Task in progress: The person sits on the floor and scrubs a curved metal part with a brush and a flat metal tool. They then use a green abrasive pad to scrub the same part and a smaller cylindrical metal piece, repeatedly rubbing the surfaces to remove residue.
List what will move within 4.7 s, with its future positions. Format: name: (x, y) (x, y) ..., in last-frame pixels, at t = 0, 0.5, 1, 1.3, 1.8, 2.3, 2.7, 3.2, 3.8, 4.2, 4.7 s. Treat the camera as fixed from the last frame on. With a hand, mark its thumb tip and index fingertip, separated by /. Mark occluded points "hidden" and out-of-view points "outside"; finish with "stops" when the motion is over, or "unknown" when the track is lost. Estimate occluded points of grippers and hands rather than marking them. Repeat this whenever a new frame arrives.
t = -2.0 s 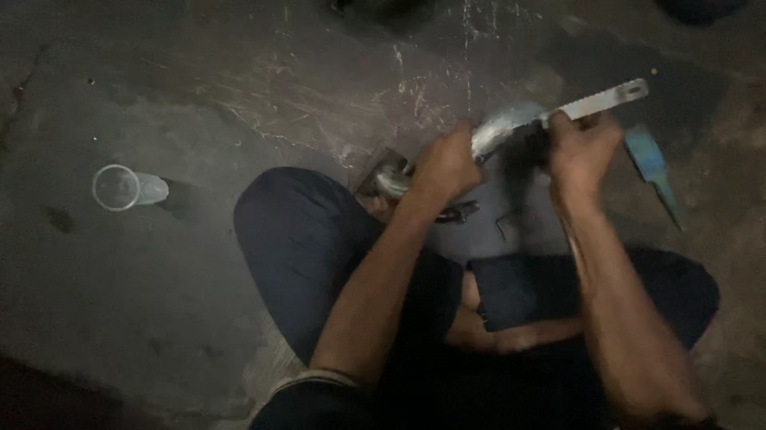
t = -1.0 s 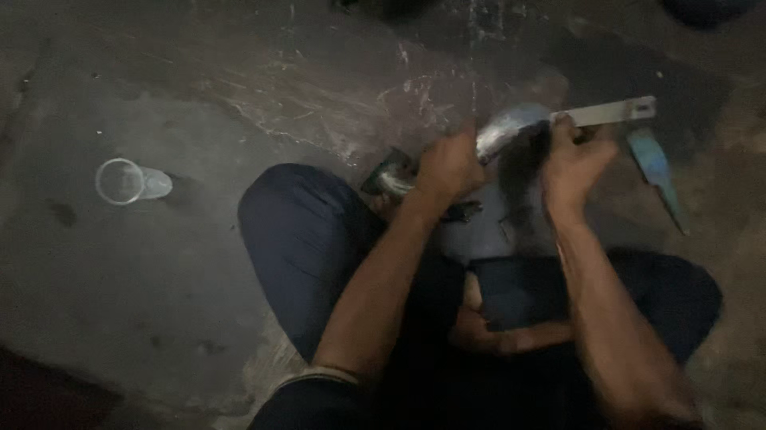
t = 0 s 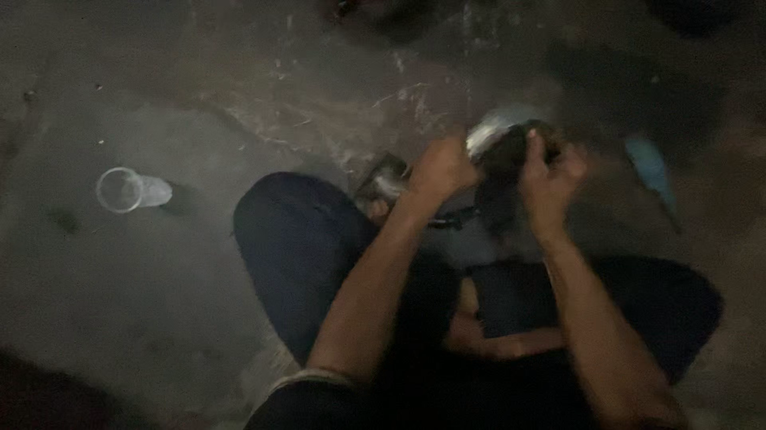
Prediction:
curved metal pipe: (496, 125) (499, 123) (497, 125) (494, 128) (499, 126) (505, 122) (491, 124) (533, 127) (552, 107) (566, 102) (531, 138)
flat metal scraper blade: (555, 139) (533, 144) (549, 134) (555, 128) (572, 118) (572, 117) (575, 139) (621, 219) (587, 202) (600, 197) (574, 182)
left hand: (472, 174)/(461, 146) (469, 165)/(466, 135) (478, 174)/(467, 135) (466, 168)/(463, 141) (472, 172)/(466, 142) (481, 176)/(467, 127) (461, 176)/(460, 124) (488, 119)/(477, 121) (538, 220)/(512, 167) (503, 195)/(472, 142) (463, 199)/(420, 171)
right hand: (530, 140)/(539, 158) (520, 141)/(530, 164) (530, 133)/(541, 151) (527, 133)/(534, 155) (541, 132)/(548, 151) (540, 127)/(543, 147) (563, 134)/(586, 132) (598, 214)/(603, 236) (573, 198)/(571, 211) (571, 193)/(567, 207) (537, 178)/(533, 190)

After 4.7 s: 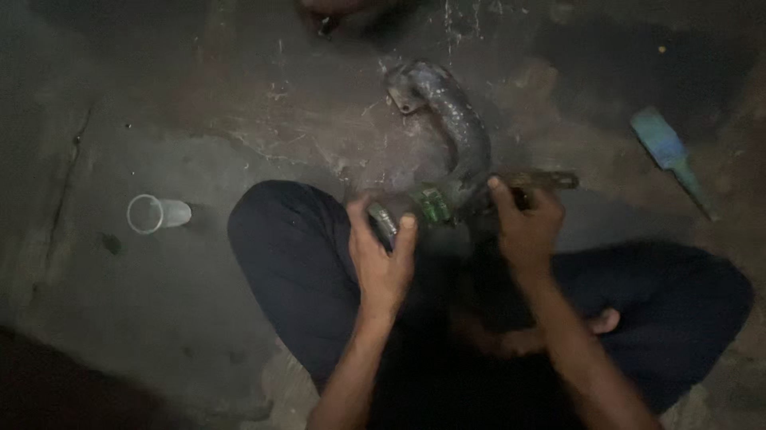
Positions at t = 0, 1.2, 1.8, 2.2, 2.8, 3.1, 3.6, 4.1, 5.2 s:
curved metal pipe: (472, 146) (439, 176) (464, 177) (570, 156) (554, 154) stops
flat metal scraper blade: (534, 180) (463, 238) (534, 214) (596, 216) (562, 203) (558, 203) (553, 196) (552, 204) (548, 201)
left hand: (410, 213)/(376, 189) (367, 243)/(344, 224) (400, 233)/(374, 206) (462, 181)/(450, 147) (463, 178)/(440, 168) stops
right hand: (495, 181)/(496, 192) (439, 236)/(446, 232) (488, 216)/(496, 227) (574, 203)/(567, 217) (537, 191)/(540, 210) (530, 198)/(536, 215) (532, 194)/(536, 203) (533, 201)/(540, 209) (529, 198)/(536, 199)

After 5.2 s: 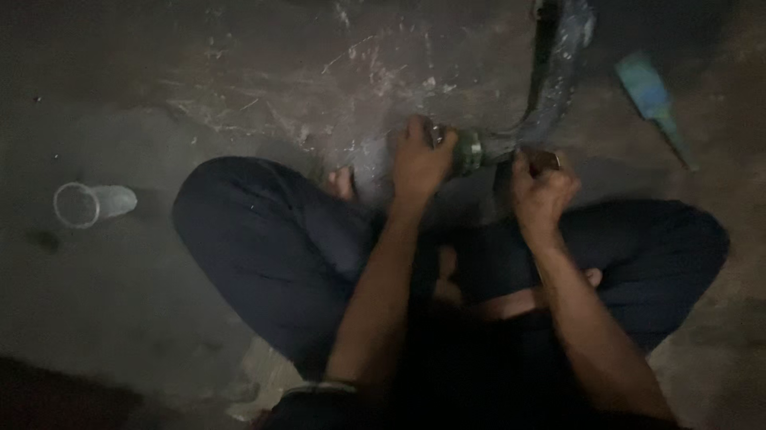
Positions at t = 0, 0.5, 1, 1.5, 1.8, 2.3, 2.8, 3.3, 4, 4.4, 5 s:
curved metal pipe: (547, 107) (547, 109) (547, 108) (550, 111) (547, 106) (545, 104) (546, 105) (543, 107) (551, 117) (546, 108) (546, 84)
right hand: (520, 155)/(526, 157) (520, 155)/(529, 174) (521, 160)/(531, 164) (527, 153)/(538, 162) (535, 147)/(544, 167) (543, 134)/(550, 146) (538, 138)/(550, 155) (548, 134)/(553, 144) (542, 158)/(548, 158) (553, 122)/(555, 118) (536, 166)/(539, 156)

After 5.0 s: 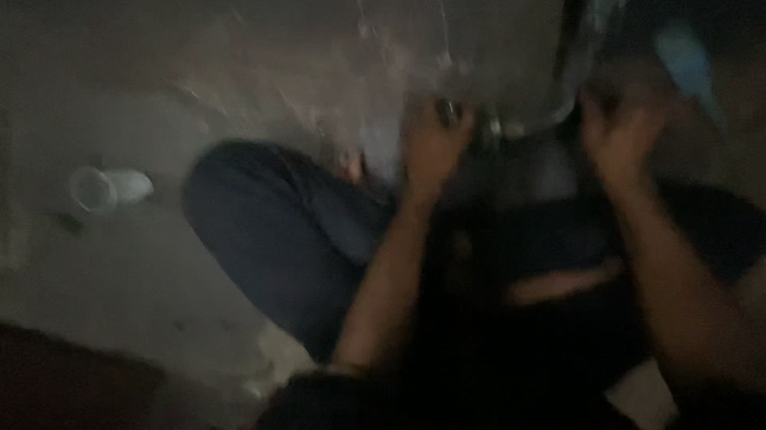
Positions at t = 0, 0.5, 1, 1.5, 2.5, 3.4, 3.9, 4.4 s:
curved metal pipe: (574, 78) (571, 94) (573, 100) (572, 98) (581, 90) hidden hidden (507, 43)
left hand: (471, 125)/(443, 114) (469, 127)/(437, 111) (475, 117)/(444, 100) (476, 119)/(447, 103) (472, 124)/(437, 103) (389, 114)/(364, 92) (346, 107)/(323, 86) (416, 106)/(388, 80)
right hand: (560, 163)/(563, 153) (579, 131)/(585, 118) (572, 132)/(583, 126) (575, 146)/(585, 135) (612, 121)/(602, 108) (524, 132)/(525, 115) (414, 15)/(418, 9) (504, 86)/(509, 91)

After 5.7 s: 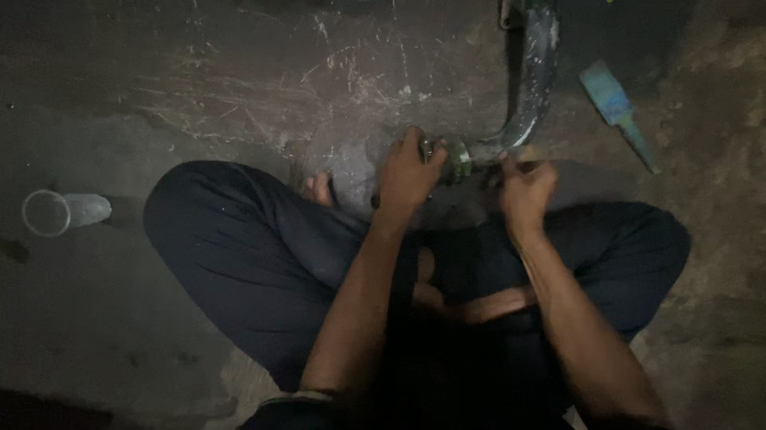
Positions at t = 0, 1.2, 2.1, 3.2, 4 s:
flat metal scraper blade: (524, 164) (524, 156) (533, 147) (546, 134) (537, 146)
right hand: (506, 154)/(506, 161) (511, 153)/(516, 159) (511, 146)/(530, 161) (536, 145)/(557, 140) (530, 153)/(545, 150)

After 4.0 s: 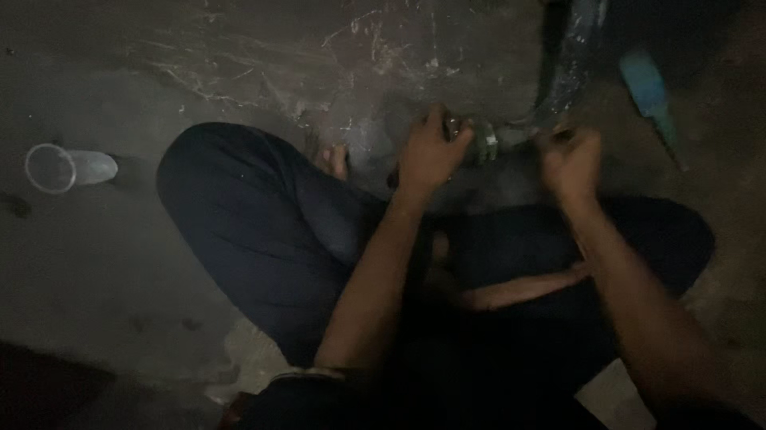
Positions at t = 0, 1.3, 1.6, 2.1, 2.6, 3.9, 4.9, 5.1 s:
flat metal scraper blade: (560, 135) (568, 126) (563, 125) (571, 146) (571, 147) (573, 160) stops
left hand: (468, 131)/(447, 124) (471, 131)/(439, 109) (467, 135)/(438, 112) (470, 132)/(445, 123) (472, 134)/(446, 122) (495, 139)/(453, 110) (502, 143)/(461, 112) (502, 145)/(464, 119)
right hand: (552, 142)/(567, 140) (549, 136)/(564, 152) (548, 143)/(557, 142) (537, 162)/(540, 146) (537, 164)/(541, 149) (568, 162)/(568, 156) (569, 152)/(569, 153) (574, 158)/(568, 147)

